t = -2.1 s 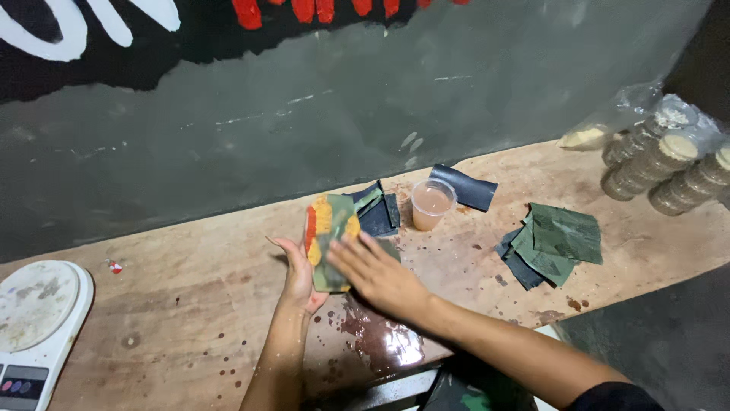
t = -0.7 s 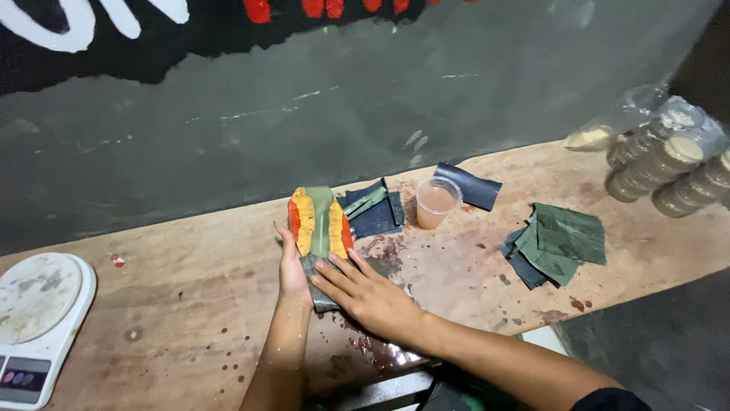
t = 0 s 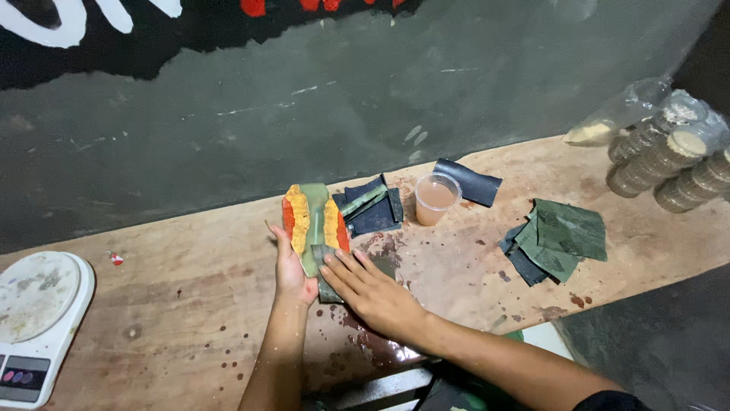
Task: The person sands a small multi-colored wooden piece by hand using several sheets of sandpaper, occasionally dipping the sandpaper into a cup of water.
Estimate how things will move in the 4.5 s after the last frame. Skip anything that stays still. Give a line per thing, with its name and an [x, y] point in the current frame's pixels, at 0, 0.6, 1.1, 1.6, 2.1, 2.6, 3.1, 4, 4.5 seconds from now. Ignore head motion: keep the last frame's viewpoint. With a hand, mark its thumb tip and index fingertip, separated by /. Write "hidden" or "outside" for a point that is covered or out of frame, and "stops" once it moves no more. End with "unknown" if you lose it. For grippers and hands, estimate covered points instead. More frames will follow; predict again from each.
green, yellow and red wooden piece: [316, 228] [313, 227] [318, 232] [314, 230] [308, 225] [323, 229] [323, 233] [323, 228] [327, 252]
dark wet sandpaper sheet: [351, 273] [359, 255] [365, 247] [364, 253] [355, 262] [354, 244] [351, 240] [335, 272] [337, 212]
left hand: [273, 225]/[317, 205] [270, 224]/[319, 205] [280, 228]/[318, 209] [274, 225]/[316, 204] [270, 225]/[310, 204] [284, 223]/[325, 207] [289, 220]/[327, 214] [290, 237]/[330, 231] [289, 219]/[341, 208]
right hand: [355, 294]/[323, 270] [385, 269]/[334, 246] [372, 269]/[341, 238] [386, 274]/[339, 244] [391, 274]/[332, 251] [358, 265]/[325, 240] [349, 260]/[319, 235] [341, 296]/[304, 276] [334, 227]/[308, 202]

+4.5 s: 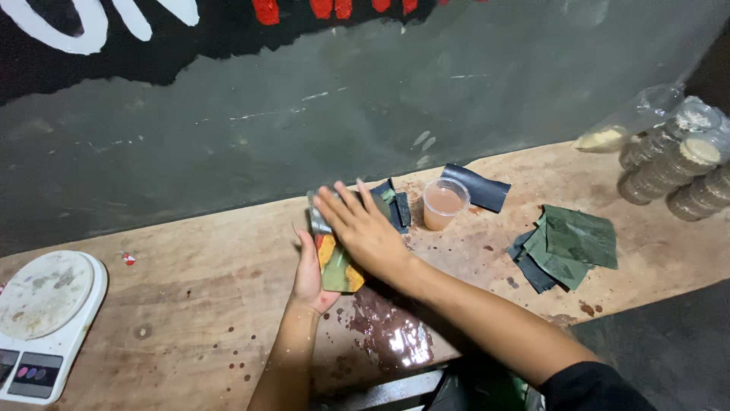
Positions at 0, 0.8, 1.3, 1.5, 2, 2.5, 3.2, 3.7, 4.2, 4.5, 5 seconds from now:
green, yellow and red wooden piece: [335, 253] [335, 258] [334, 253] [345, 240] [338, 240] [330, 235] [319, 231] [322, 234] [331, 234] [332, 237] [327, 233]
dark wet sandpaper sheet: [346, 213] [346, 217] [355, 223] [367, 201] [368, 221] [368, 261] [360, 274] [362, 244] [365, 237] [364, 231] [350, 278]
left hand: [298, 219]/[349, 209] [310, 227]/[342, 214] [313, 223]/[331, 206] [322, 216]/[329, 201] [316, 209]/[327, 197] [302, 224]/[337, 211] [286, 215]/[329, 206] [287, 221]/[326, 210] [302, 221]/[335, 209] [305, 216]/[339, 209] [299, 223]/[336, 211]
right hand: [343, 228]/[318, 203] [348, 240]/[321, 212] [360, 247]/[327, 218] [371, 216]/[346, 181] [374, 243]/[350, 210] [375, 284]/[344, 253] [360, 294]/[331, 268] [362, 264]/[339, 234] [367, 252]/[335, 228] [364, 253]/[340, 221] [354, 298]/[325, 270]

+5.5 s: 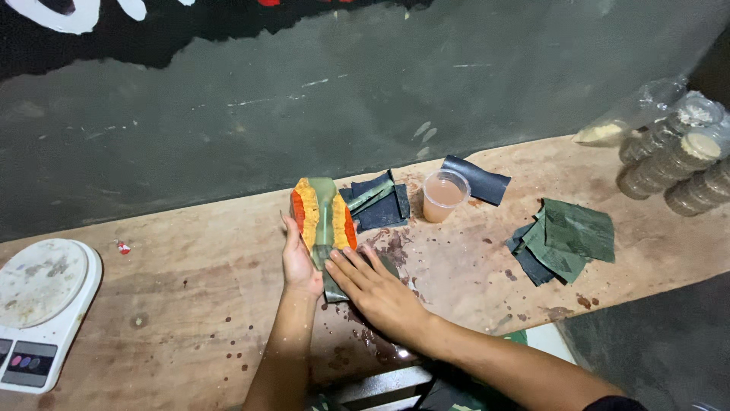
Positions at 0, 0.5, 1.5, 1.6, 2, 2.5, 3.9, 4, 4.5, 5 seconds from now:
green, yellow and red wooden piece: [324, 223] [317, 222] [322, 223] [324, 222] [320, 224] [330, 230] [330, 223] [331, 229] [331, 232] [338, 248]
dark wet sandpaper sheet: [354, 275] [357, 279] [353, 268] [351, 266] [345, 267] [360, 215] [350, 262] [363, 245] [361, 248] [353, 205]
left hand: [286, 216]/[325, 199] [277, 215]/[315, 197] [286, 217]/[299, 191] [289, 217]/[315, 198] [285, 219]/[318, 205] [296, 215]/[328, 203] [296, 217]/[344, 209] [292, 211]/[343, 206] [295, 212]/[338, 207] [307, 209]/[352, 207]
right hand: [357, 291]/[328, 265] [362, 296]/[329, 273] [354, 291]/[326, 260] [346, 288]/[325, 257] [339, 289]/[316, 263] [358, 239]/[331, 209] [352, 282]/[322, 255] [358, 262]/[326, 232] [359, 268]/[326, 236] [355, 228]/[328, 193]

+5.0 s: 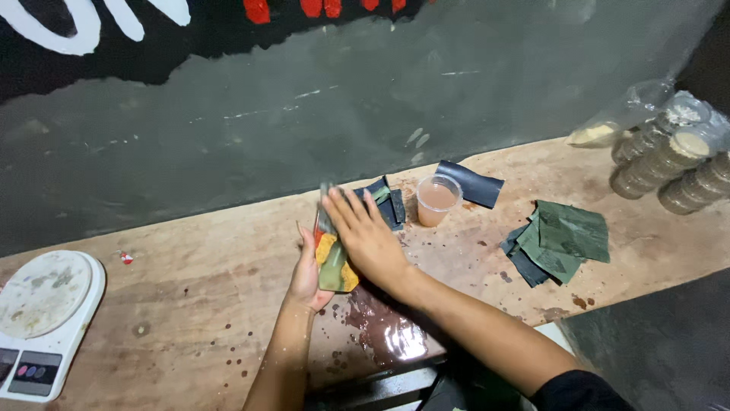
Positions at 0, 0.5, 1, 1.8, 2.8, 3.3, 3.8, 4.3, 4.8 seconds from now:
green, yellow and red wooden piece: [334, 253] [326, 231] [322, 236] [310, 231] [326, 234] [333, 237] [343, 245] [346, 245] [349, 246]
dark wet sandpaper sheet: [348, 211] [344, 272] [360, 244] [367, 266] [480, 179] stops
left hand: [302, 216]/[347, 213] [301, 223]/[312, 202] [293, 220]/[319, 208] [274, 217]/[305, 201] [312, 225]/[315, 215] [307, 232]/[311, 222] [340, 235]/[336, 222] [319, 221]/[330, 211] [321, 233]/[327, 222]
right hand: [351, 233]/[323, 200] [354, 290]/[314, 269] [362, 264]/[330, 233] [366, 288]/[340, 263] [486, 175]/[496, 151] [439, 195]/[435, 196] [434, 201]/[435, 206] [389, 214]/[381, 208] [342, 240]/[343, 196]

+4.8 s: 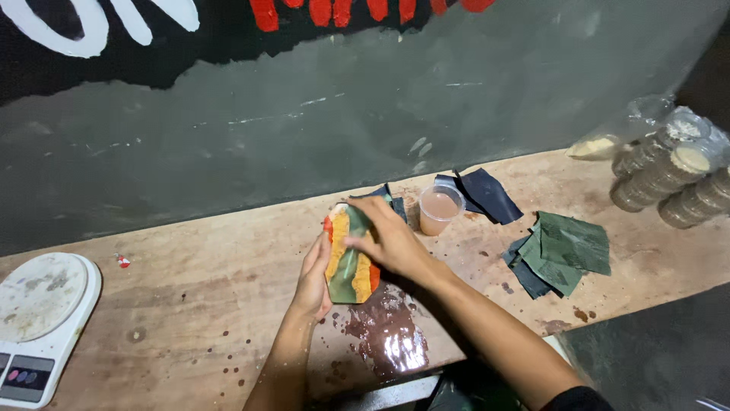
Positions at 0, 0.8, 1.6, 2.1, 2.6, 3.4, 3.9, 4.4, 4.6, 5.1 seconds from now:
green, yellow and red wooden piece: [350, 253] [353, 256] [314, 245] [308, 253] [330, 265] [326, 272] [318, 265] [329, 273] [311, 263] [303, 269]
sandpaper with printed green back: [380, 194] [380, 194] [354, 220] [355, 218] [357, 219] [358, 227] [374, 216] [372, 218] [372, 225] [358, 213]
left hand: [323, 240]/[328, 228] [325, 239]/[333, 225] [270, 232]/[305, 209] [262, 235]/[303, 210] [314, 244]/[339, 232] [298, 248]/[320, 232] [297, 236]/[327, 218] [315, 255]/[329, 238] [291, 245]/[321, 225] [283, 241]/[312, 229]
right hand: [345, 247]/[346, 203] [347, 248]/[352, 200] [355, 234]/[358, 210] [357, 226]/[360, 216] [362, 236]/[366, 205] [365, 243]/[368, 207] [372, 229]/[377, 205] [369, 230]/[370, 215] [368, 240]/[368, 210] [367, 246]/[379, 201]

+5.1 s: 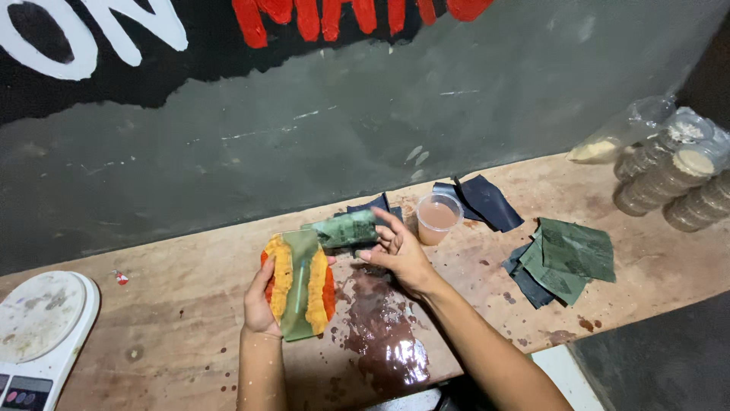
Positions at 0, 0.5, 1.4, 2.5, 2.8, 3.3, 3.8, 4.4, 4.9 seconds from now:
green, yellow and red wooden piece: [298, 284] [306, 297] [311, 305] [314, 301] [311, 299] [310, 299] [319, 293] [302, 302] [314, 306]
sandpaper with printed green back: [346, 231] [359, 240] [366, 237] [361, 243] [361, 245] [361, 248] [363, 248] [362, 242] [359, 242]
left hand: [277, 256]/[307, 243] [292, 276]/[319, 261] [281, 275]/[332, 258] [285, 273]/[334, 254] [275, 269]/[331, 252] [273, 272]/[330, 255] [296, 267]/[334, 256] [262, 273]/[317, 254] [292, 285]/[329, 252]
right hand: [363, 258]/[374, 212] [372, 237]/[372, 227] [372, 237]/[365, 232] [366, 241]/[365, 208] [366, 242]/[364, 210] [371, 237]/[363, 214] [360, 253]/[362, 234] [377, 250]/[360, 244] [374, 253]/[356, 246]

